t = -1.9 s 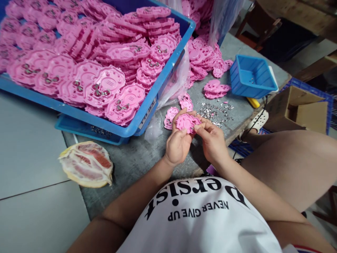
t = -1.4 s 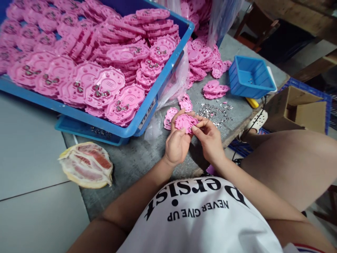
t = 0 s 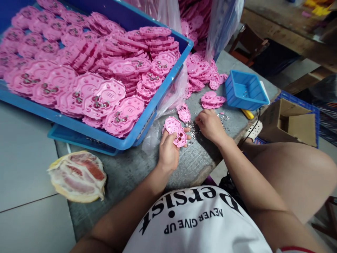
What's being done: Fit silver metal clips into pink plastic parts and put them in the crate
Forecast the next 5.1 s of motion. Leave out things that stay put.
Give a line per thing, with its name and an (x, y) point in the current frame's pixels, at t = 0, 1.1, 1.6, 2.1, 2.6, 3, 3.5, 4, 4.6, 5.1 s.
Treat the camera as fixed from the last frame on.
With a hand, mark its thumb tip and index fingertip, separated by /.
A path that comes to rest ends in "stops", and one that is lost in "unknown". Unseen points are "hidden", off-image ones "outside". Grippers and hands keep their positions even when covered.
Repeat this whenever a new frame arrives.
pink plastic oval part: (176, 133) (178, 134) (174, 132) (168, 132) (167, 132) (165, 131) (165, 131) (177, 132) stops
left hand: (179, 132)/(179, 126) (173, 125)/(185, 129) (164, 125)/(177, 126) (162, 125)/(170, 126) (161, 126)/(167, 123) (159, 126)/(165, 125) (160, 126)/(166, 126) (191, 135)/(180, 129) stops
right hand: (198, 121)/(196, 123) (192, 134)/(196, 135) (198, 132)/(201, 135) (198, 129)/(195, 128) (196, 130)/(194, 132) (184, 138)/(182, 138) (180, 136)/(179, 139) (187, 134)/(190, 136) (188, 136)/(189, 138) (193, 136)/(190, 136)

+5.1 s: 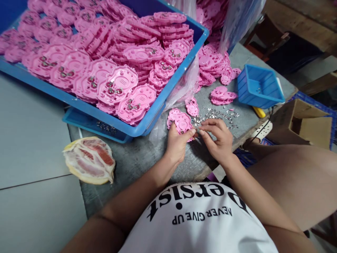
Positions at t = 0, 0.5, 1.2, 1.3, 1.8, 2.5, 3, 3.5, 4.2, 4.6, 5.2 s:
pink plastic oval part: (183, 124) (180, 121) (175, 122) (175, 121) (172, 121) (171, 121) (172, 121) (174, 121) (181, 122) (184, 126) (183, 126)
small silver metal clip: hidden hidden hidden hidden hidden hidden hidden (197, 127) (201, 121) (194, 125) (193, 126)
left hand: (197, 129)/(187, 122) (194, 128)/(184, 122) (188, 124)/(178, 121) (186, 124)/(178, 121) (184, 124)/(175, 120) (184, 124)/(173, 119) (184, 124)/(173, 118) (187, 125)/(176, 117) (196, 128)/(186, 121) stops
right hand: (201, 130)/(198, 130) (208, 124)/(208, 125) (204, 127)/(202, 129) (206, 126)/(203, 128) (207, 127)/(200, 126) (189, 129)/(188, 128) (196, 126)/(194, 130) (197, 128)/(195, 130) (201, 122)/(203, 127) (195, 126)/(196, 130) (195, 128)/(195, 131)

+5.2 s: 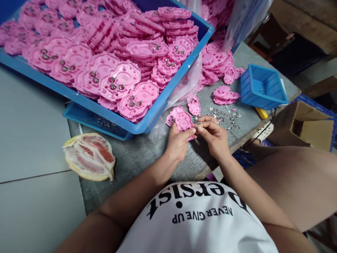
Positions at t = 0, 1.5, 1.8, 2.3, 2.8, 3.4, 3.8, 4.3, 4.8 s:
pink plastic oval part: (185, 124) (191, 128) (195, 131) (196, 132) (197, 132) (186, 124) (183, 121) (181, 121) (189, 123)
left hand: (199, 129)/(188, 121) (194, 125)/(193, 121) (193, 122)/(198, 120) (196, 124)/(199, 120) (202, 132)/(200, 124) (195, 124)/(187, 116) (192, 122)/(184, 113) (189, 121)/(181, 114) (196, 132)/(190, 119)
right hand: (197, 127)/(197, 130) (199, 127)/(201, 132) (199, 130)/(201, 133) (198, 132)/(200, 135) (197, 131)/(201, 136) (221, 125)/(222, 128) (209, 138)/(209, 140) (197, 132)/(195, 133) (199, 130)/(203, 135)

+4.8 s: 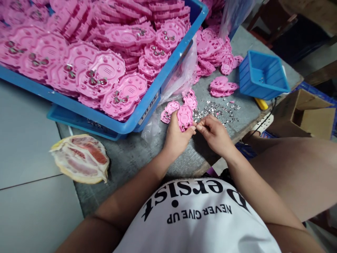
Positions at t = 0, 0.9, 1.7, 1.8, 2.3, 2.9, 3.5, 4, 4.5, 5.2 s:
pink plastic oval part: (185, 118) (189, 122) (192, 126) (193, 126) (193, 126) (171, 112) (169, 113) stops
left hand: (193, 127)/(186, 114) (176, 113)/(195, 113) (181, 117)/(198, 113) (182, 116)/(198, 112) (192, 118)/(197, 115) (181, 116)/(173, 107) (179, 116)/(172, 109) stops
right hand: (196, 125)/(200, 130) (200, 120)/(202, 128) (197, 123)/(199, 129) (198, 124)/(199, 129) (198, 126)/(200, 128) (201, 126)/(198, 126) (200, 126)/(197, 126) (201, 124)/(193, 121) (207, 125)/(198, 125) (204, 126)/(192, 124)

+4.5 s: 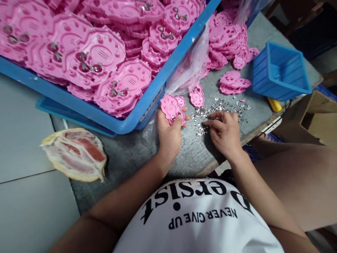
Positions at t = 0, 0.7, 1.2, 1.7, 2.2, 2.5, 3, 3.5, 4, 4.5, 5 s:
pink plastic oval part: (172, 110) (172, 110) (172, 110) (173, 111) (172, 110) (171, 110) (171, 111) (176, 111) (194, 112) stops
left hand: (183, 113)/(175, 105) (183, 114)/(175, 106) (183, 115)/(175, 106) (184, 115)/(177, 107) (183, 115)/(176, 107) (181, 114)/(174, 105) (181, 115)/(174, 106) (168, 107)/(181, 105) (194, 115)/(192, 91) (196, 116)/(198, 96) (197, 118)/(196, 98)
right hand: (213, 125)/(203, 124) (210, 126)/(197, 123) (203, 122)/(196, 120) (197, 121)/(196, 124) (205, 121)/(195, 118) (210, 118)/(199, 114) (192, 119)/(190, 118) (196, 119)/(198, 122) (205, 118)/(208, 121) (203, 119)/(206, 122) (201, 118)/(206, 122)

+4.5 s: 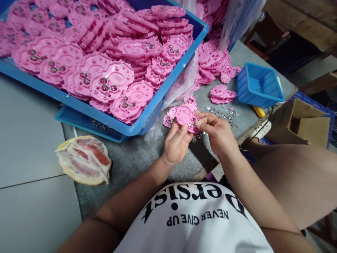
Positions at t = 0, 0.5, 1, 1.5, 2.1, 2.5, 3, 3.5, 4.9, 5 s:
pink plastic oval part: (187, 119) (187, 119) (186, 120) (197, 102) (114, 5) (117, 7) hidden hidden hidden hidden
pink plastic oval part: (191, 103) (191, 103) (191, 103) (191, 103) (191, 103) (191, 103) (191, 103) (189, 107) (174, 115) (174, 115)
left hand: (189, 121)/(190, 105) (190, 123)/(189, 107) (189, 123)/(189, 113) (184, 121)/(187, 109) (188, 119)/(192, 121) (189, 119)/(191, 120) (190, 122)/(190, 121) (190, 121)/(188, 119) (174, 117)/(180, 117) (174, 117)/(179, 118)
right hand: (196, 124)/(199, 127) (194, 123)/(198, 126) (192, 122)/(194, 114) (198, 114)/(196, 97) (134, 19)/(115, 2) outside (187, 108)/(197, 99) (191, 103)/(194, 97) (200, 136)/(197, 137) (197, 135)/(194, 136)

